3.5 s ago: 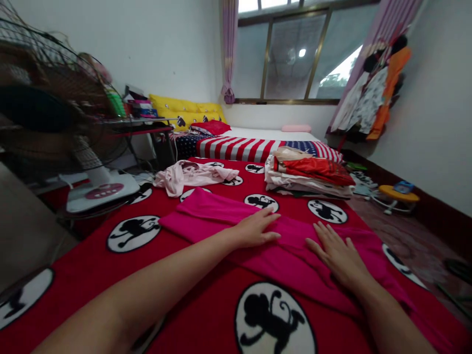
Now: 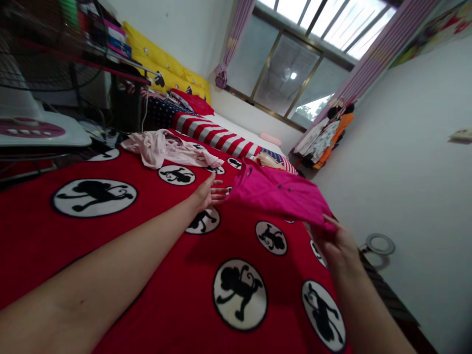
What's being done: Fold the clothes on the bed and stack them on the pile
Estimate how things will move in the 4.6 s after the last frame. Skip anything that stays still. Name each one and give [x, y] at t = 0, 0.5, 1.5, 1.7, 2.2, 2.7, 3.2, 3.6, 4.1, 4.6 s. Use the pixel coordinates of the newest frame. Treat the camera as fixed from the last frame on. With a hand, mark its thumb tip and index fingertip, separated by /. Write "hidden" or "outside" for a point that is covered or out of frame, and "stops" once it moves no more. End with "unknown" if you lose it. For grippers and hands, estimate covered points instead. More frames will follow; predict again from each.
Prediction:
magenta buttoned shirt: [279, 195] [265, 233] [257, 239] [257, 240] [259, 238] [280, 173] [279, 169] stops
left hand: [217, 173]/[224, 183] [238, 198]/[239, 197] [239, 218]/[239, 214] [239, 218]/[239, 215] [241, 215]/[240, 214] [235, 210]/[238, 205] [235, 211]/[240, 210] [235, 210]/[240, 209] [224, 196]/[228, 196] [175, 169]/[162, 160]
right hand: [320, 215]/[318, 214] [298, 225]/[296, 220] [295, 233]/[304, 238] [295, 233]/[300, 235] [294, 228]/[295, 221] [301, 128]/[301, 126] [315, 151]/[321, 151] [252, 193]/[254, 192] [239, 205]/[240, 203] [234, 208]/[234, 206]

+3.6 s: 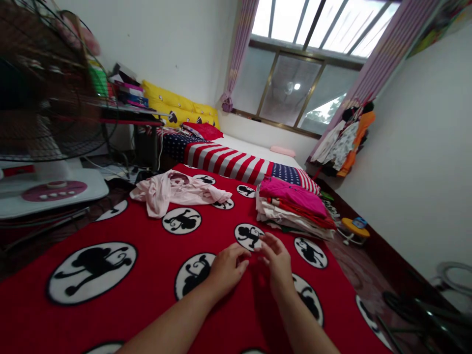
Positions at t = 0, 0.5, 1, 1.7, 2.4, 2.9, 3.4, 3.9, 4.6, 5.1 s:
pale pink printed shirt: [177, 190] [177, 190] [177, 190] [220, 229] [234, 282] [236, 276] [240, 273] [235, 279] [249, 295] [244, 293]
left hand: [245, 261]/[252, 259] [232, 243]/[237, 241] [178, 215]/[166, 206] [266, 278]/[276, 281] [227, 235]/[224, 234] [223, 196]/[219, 194] [221, 209]/[219, 191] [227, 249]/[234, 245] [231, 223]/[224, 210] [231, 252]/[230, 234]
right hand: [264, 239]/[267, 233] [249, 259]/[251, 253] [243, 264]/[244, 257] [273, 251]/[268, 248] [256, 260]/[255, 249] [271, 257]/[266, 253] [301, 255]/[293, 241] [259, 267]/[261, 256] [292, 253]/[288, 247] [274, 259]/[273, 259]

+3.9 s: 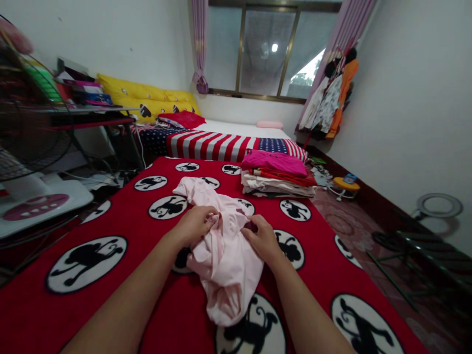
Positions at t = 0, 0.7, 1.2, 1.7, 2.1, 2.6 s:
pale pink printed shirt: [227, 246] [240, 255] [236, 255] [259, 251] [255, 254] [255, 254]
left hand: [212, 222]/[219, 217] [209, 197]/[203, 188] [216, 223]/[216, 209] [215, 230]/[218, 212] [216, 241]/[216, 240] [220, 235]/[229, 212]
right hand: [243, 230]/[244, 221] [270, 211]/[268, 208] [255, 219]/[255, 221] [305, 211]/[304, 208] [254, 232]/[258, 235] [257, 241]/[255, 242]

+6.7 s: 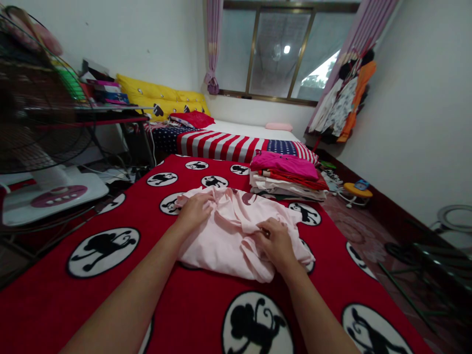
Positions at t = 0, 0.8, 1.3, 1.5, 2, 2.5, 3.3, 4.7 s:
pale pink printed shirt: [240, 231] [244, 226] [250, 242] [269, 228] [294, 226] [230, 221] [243, 228] [220, 283]
left hand: [210, 207]/[216, 200] [190, 175]/[192, 172] [265, 224]/[274, 223] [263, 210]/[264, 206] [265, 280]/[268, 248] [146, 174]/[144, 167] [237, 256]/[237, 242] outside
right hand: [259, 230]/[255, 230] [312, 210]/[312, 207] [243, 244]/[241, 231] unknown

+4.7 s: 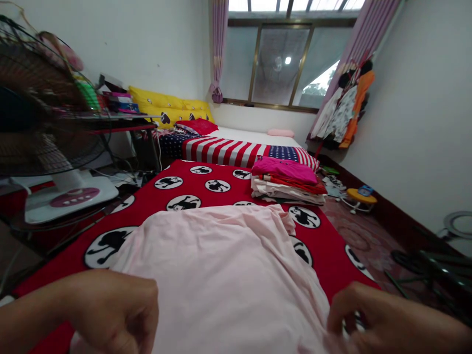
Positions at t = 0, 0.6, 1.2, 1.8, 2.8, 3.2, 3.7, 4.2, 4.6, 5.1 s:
pale pink printed shirt: [221, 275] [222, 270] [219, 274] [229, 268] [237, 286] [239, 264] [234, 262] [228, 260] [227, 263] [238, 264]
left hand: [149, 351]/[163, 353] [201, 211]/[203, 205] [210, 224]/[208, 225] [222, 219]/[228, 207] [258, 275]/[260, 243] [252, 280]/[255, 248] [252, 282]/[255, 248] [255, 283]/[255, 248] [207, 211]/[208, 202] [223, 251]/[230, 248]
right hand: [336, 317]/[327, 308] [288, 257]/[286, 264] [278, 228]/[283, 227] [289, 220]/[294, 209] [332, 261]/[341, 268] [327, 245]/[330, 246] [297, 210]/[301, 214] [271, 219]/[273, 218] [260, 229]/[257, 227] [259, 229]/[257, 227]

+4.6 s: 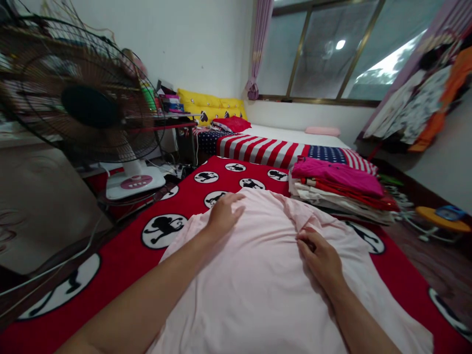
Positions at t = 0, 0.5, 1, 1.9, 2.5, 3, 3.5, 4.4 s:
pale pink printed shirt: [262, 270] [276, 275] [275, 279] [277, 282] [261, 263] [266, 269] [267, 268] [268, 262]
left hand: [244, 211]/[245, 202] [262, 258]/[269, 257] [252, 222]/[246, 202] [264, 232]/[263, 231] [223, 173]/[222, 175] [239, 190]/[235, 177] [283, 223]/[284, 212] [284, 223]/[280, 209]
right hand: [301, 240]/[297, 238] [300, 241]/[297, 238] [300, 240]/[297, 237] [301, 241]/[297, 238] [302, 240]/[297, 238] [302, 240]/[298, 238] [305, 239]/[315, 224] [312, 186]/[321, 172]

